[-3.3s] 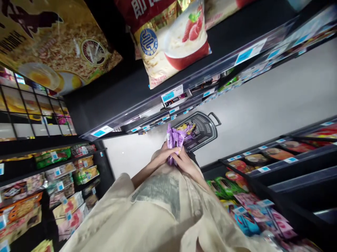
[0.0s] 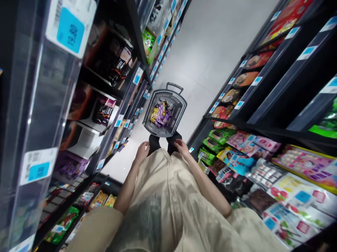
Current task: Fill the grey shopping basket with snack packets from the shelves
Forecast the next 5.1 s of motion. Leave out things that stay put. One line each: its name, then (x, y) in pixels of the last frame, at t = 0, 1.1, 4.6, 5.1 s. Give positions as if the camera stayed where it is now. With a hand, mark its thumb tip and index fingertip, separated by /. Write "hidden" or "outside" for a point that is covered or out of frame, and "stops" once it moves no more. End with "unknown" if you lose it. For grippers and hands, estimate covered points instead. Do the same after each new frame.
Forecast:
bunch of mostly yellow snack packets: (155, 115) (157, 111) (131, 190) (110, 200)
bunch of yellow and purple snack packets: hidden hidden (130, 118) (119, 111)
left hand: (148, 147)/(151, 144) (159, 121)/(154, 115) (147, 180)/(146, 179) (128, 189)/(128, 186)

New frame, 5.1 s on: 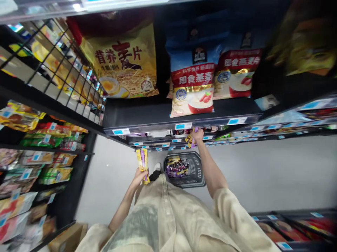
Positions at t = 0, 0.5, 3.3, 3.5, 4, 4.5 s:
bunch of mostly yellow snack packets: (143, 164) (143, 161) (120, 174) (136, 165) (152, 171) (149, 170)
bunch of yellow and purple snack packets: (192, 138) (193, 136) (141, 142) (154, 162) (167, 178) (170, 177)
left hand: (148, 173)/(147, 172) (150, 169)/(149, 166) (126, 180)/(129, 176) (140, 174)/(142, 170) (153, 181)/(158, 172) (151, 180)/(157, 172)
right hand: (190, 130)/(191, 132) (190, 134)/(192, 133) (142, 134)/(144, 135) (146, 159)/(148, 157) (158, 176)/(161, 173) (163, 173)/(165, 171)

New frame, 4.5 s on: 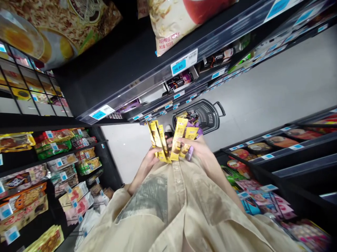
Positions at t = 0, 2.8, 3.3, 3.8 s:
bunch of mostly yellow snack packets: (158, 141) (146, 112) hidden hidden
bunch of yellow and purple snack packets: (185, 139) (195, 145) (196, 141) (193, 137)
left hand: (165, 149)/(168, 138) (147, 112)/(146, 110) unknown
right hand: (174, 139)/(177, 135) (190, 141)/(191, 143) (196, 135)/(196, 139) (194, 131)/(193, 135)

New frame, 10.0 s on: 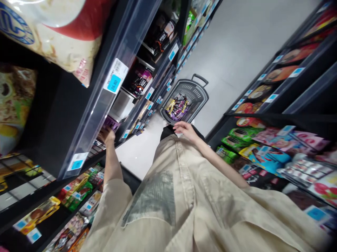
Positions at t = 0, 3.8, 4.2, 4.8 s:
bunch of yellow snack packets: hidden hidden (187, 115) (180, 142)

